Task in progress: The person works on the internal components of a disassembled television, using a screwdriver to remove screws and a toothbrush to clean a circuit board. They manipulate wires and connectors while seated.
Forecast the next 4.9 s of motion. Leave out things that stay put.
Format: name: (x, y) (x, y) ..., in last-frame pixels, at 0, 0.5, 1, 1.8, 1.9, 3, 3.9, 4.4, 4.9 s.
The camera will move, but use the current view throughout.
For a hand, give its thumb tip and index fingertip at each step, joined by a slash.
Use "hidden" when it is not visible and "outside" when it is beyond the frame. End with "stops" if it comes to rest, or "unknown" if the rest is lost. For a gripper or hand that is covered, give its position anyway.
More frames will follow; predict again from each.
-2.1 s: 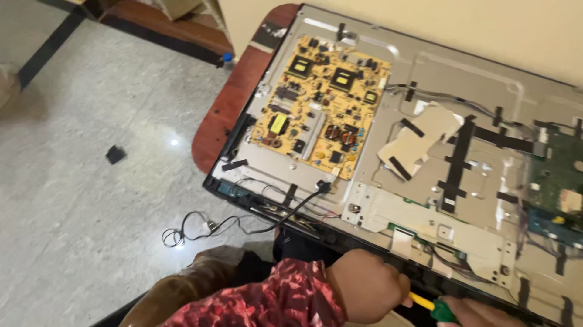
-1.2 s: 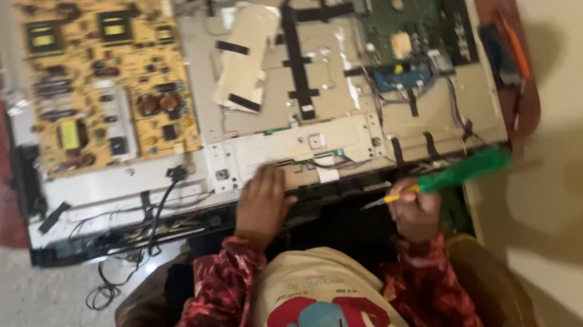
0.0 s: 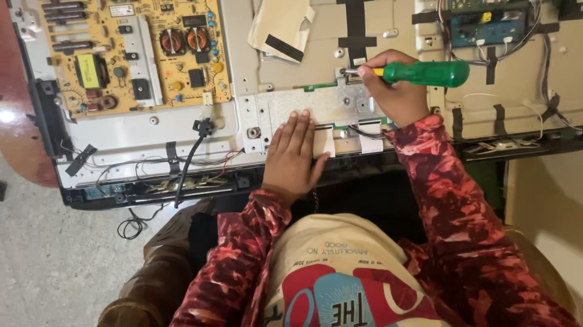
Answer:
green screwdriver handle: (426, 74) (417, 44) hidden hidden hidden hidden hidden hidden (392, 7)
left hand: (325, 154)/(309, 119) (330, 104)/(323, 58) (373, 29)/(375, 17) (419, 17)/(419, 3) (404, 23)/(406, 13) outside (397, 6)/outside (384, 24)/(380, 7) (373, 21)/outside
right hand: (361, 71)/(366, 73) (353, 68)/(357, 64) (330, 49)/(327, 31) (371, 45)/(379, 29) (372, 45)/(383, 30) (354, 49)/(370, 28) (365, 68)/(365, 33) (357, 59)/(359, 43) (362, 51)/outside

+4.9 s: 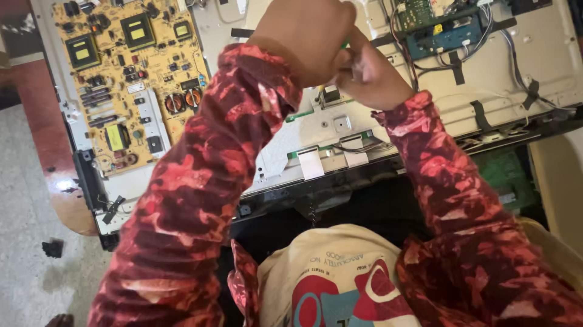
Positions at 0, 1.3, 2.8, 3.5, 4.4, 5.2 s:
green screwdriver handle: (345, 44) (483, 14) (544, 141) (539, 146) (493, 113) (481, 136)
yellow screwdriver shaft: hidden (388, 58) (456, 152) (470, 152) (455, 144) (416, 165)
left hand: (333, 57)/(328, 35) (314, 83)/(323, 70) (318, 93)/(313, 85) (319, 83)/(314, 85) (99, 198)/(96, 194) (239, 175)/(219, 148)
right hand: (329, 83)/(324, 41) (423, 48)/outside (498, 153)/(519, 133) (510, 159)/(526, 141) (473, 119)/(487, 97) (444, 157)/(447, 136)

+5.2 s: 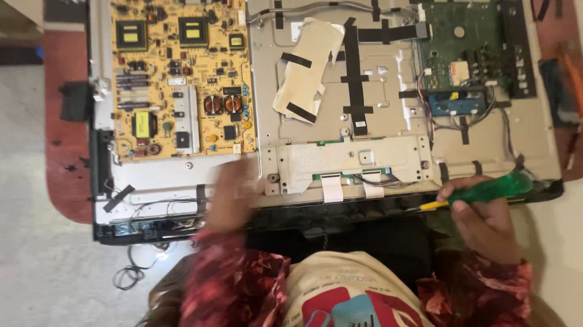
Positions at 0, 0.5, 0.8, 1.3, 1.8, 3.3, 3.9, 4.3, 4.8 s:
green screwdriver handle: (492, 190) (416, 160) (400, 162) (415, 158) (461, 99) (346, 196) (348, 200) (353, 184) (359, 190)
yellow screwdriver shaft: (428, 206) (460, 184) (479, 170) (511, 147) hidden (409, 203) hidden hidden hidden
silver metal cover plate: (346, 161) (342, 160) (340, 161) (348, 156) (360, 95) (255, 36) (248, 43) stops
thin multicolored wire bundle: (373, 183) (373, 183) (373, 183) (373, 183) (373, 183) (332, 165) (332, 168) (337, 162) (339, 172)
left hand: (250, 186)/(237, 155) (295, 193)/(290, 143) (296, 194)/(290, 144) (284, 194)/(287, 134) (259, 159)/(252, 73) (232, 104)/(197, 55) (303, 169)/(299, 158) (301, 162)/(301, 154) (307, 178)/(310, 169)
right hand: (456, 203)/(461, 184) (409, 177)/(416, 141) (408, 191)/(404, 136) (426, 188)/(418, 133) (455, 133)/(475, 44) (353, 206)/(348, 184) (361, 206)/(349, 183) (364, 189)/(356, 168) (365, 197)/(358, 181)

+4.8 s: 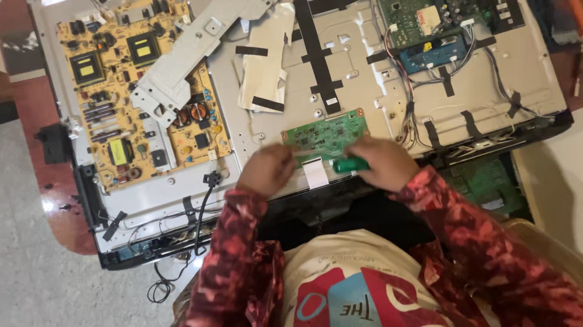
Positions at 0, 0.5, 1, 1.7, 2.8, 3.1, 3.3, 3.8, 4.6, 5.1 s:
green screwdriver handle: (351, 164) (365, 199) (367, 206) (352, 156) (367, 148) (538, 189) (459, 225) (458, 209) (393, 112) (405, 114)
yellow screwdriver shaft: hidden (428, 174) (432, 179) hidden hidden (437, 200) (422, 205) (390, 215) (329, 201) (349, 194)
thin multicolored wire bundle: (319, 153) (334, 186) (338, 185) (339, 180) stops
left hand: (295, 164)/(298, 155) (304, 183)/(304, 177) (305, 167)/(308, 164) (321, 155)/(319, 157) (324, 154)/(322, 155) (380, 211)/(370, 175) (426, 238)/(432, 217) (384, 223)/(369, 228) (326, 206)/(338, 214) (346, 195)/(361, 204)
right hand: (358, 171)/(347, 156) (374, 202)/(360, 190) (385, 209)/(358, 187) (366, 157)/(356, 145) (381, 149)/(373, 134) (485, 181)/(469, 174) (433, 223)/(439, 208) (543, 175)/(494, 204) (379, 104)/(397, 96) (360, 190)/(360, 199)

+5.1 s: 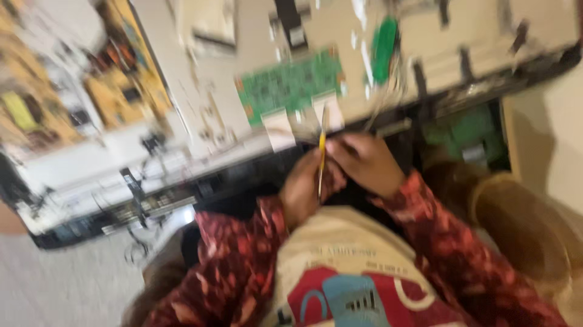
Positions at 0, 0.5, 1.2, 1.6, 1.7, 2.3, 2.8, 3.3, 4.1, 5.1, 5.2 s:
yellow screwdriver shaft: (322, 150) (348, 176) (333, 116) (329, 116) (329, 115) (349, 114) (334, 109) (332, 104) (364, 91) (302, 115) (300, 116)
thin multicolored wire bundle: (301, 136) (301, 136) (301, 136) (301, 136) (301, 136) (334, 140) (322, 137) (326, 138) (334, 134) (296, 144) (294, 143)
left hand: (318, 150)/(335, 160) (340, 159)/(356, 179) (355, 172)/(364, 179) (352, 185)/(362, 180) (352, 184)/(359, 173) (317, 128)/(320, 120) (307, 131)/(311, 123) (309, 140)/(312, 132) (317, 135)/(317, 128) (287, 148)/(288, 126) (288, 148)/(289, 126)
right hand: (332, 145)/(334, 155) (334, 141)/(341, 146) (334, 131)/(341, 135) (331, 131)/(340, 137) (334, 125)/(341, 130) (354, 128)/(360, 132) (335, 122)/(345, 129) (332, 112)/(340, 122) (344, 86)/(356, 98) (306, 124)/(318, 129) (304, 126)/(317, 130)

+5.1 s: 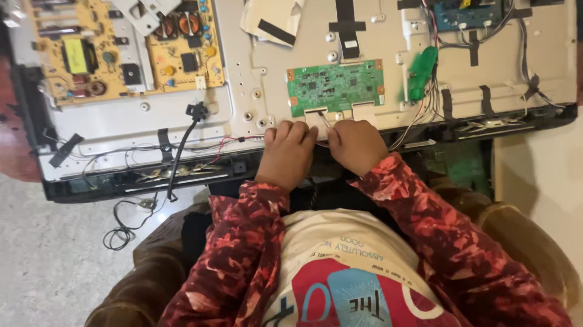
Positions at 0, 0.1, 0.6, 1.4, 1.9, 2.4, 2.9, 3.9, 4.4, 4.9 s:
yellow screwdriver shaft: (326, 123) (325, 123) (319, 125) (335, 124) (409, 111) (375, 99) (391, 158) (405, 202) (394, 198) (471, 116)
thin multicolored wire bundle: (322, 145) (321, 144) (255, 138) (331, 144) (351, 152) stops
white flat ribbon cable: (317, 123) (317, 123) (317, 123) (313, 121) (318, 122) (327, 119) (326, 151) hidden hidden hidden
white flat ribbon cable: (364, 113) (364, 113) (364, 113) (364, 113) (364, 113) (363, 115) (369, 142) (352, 117) (349, 123) (334, 128)
left hand: (309, 149)/(315, 128) (311, 149)/(316, 129) (312, 148)/(316, 131) (310, 145)/(317, 128) (322, 122)/(295, 108) (324, 118)/(295, 101) (316, 174)/(324, 162) (348, 129)/(344, 102) (338, 141)/(337, 122) (324, 123)/(324, 95)
right hand: (329, 132)/(339, 138) (328, 132)/(338, 139) (318, 134)/(328, 145) (324, 111)/(331, 125) (398, 123)/(407, 121) (350, 112)/(370, 109) (378, 156)/(374, 142) (431, 184)/(419, 186) (417, 183)/(404, 180) (469, 95)/(471, 97)

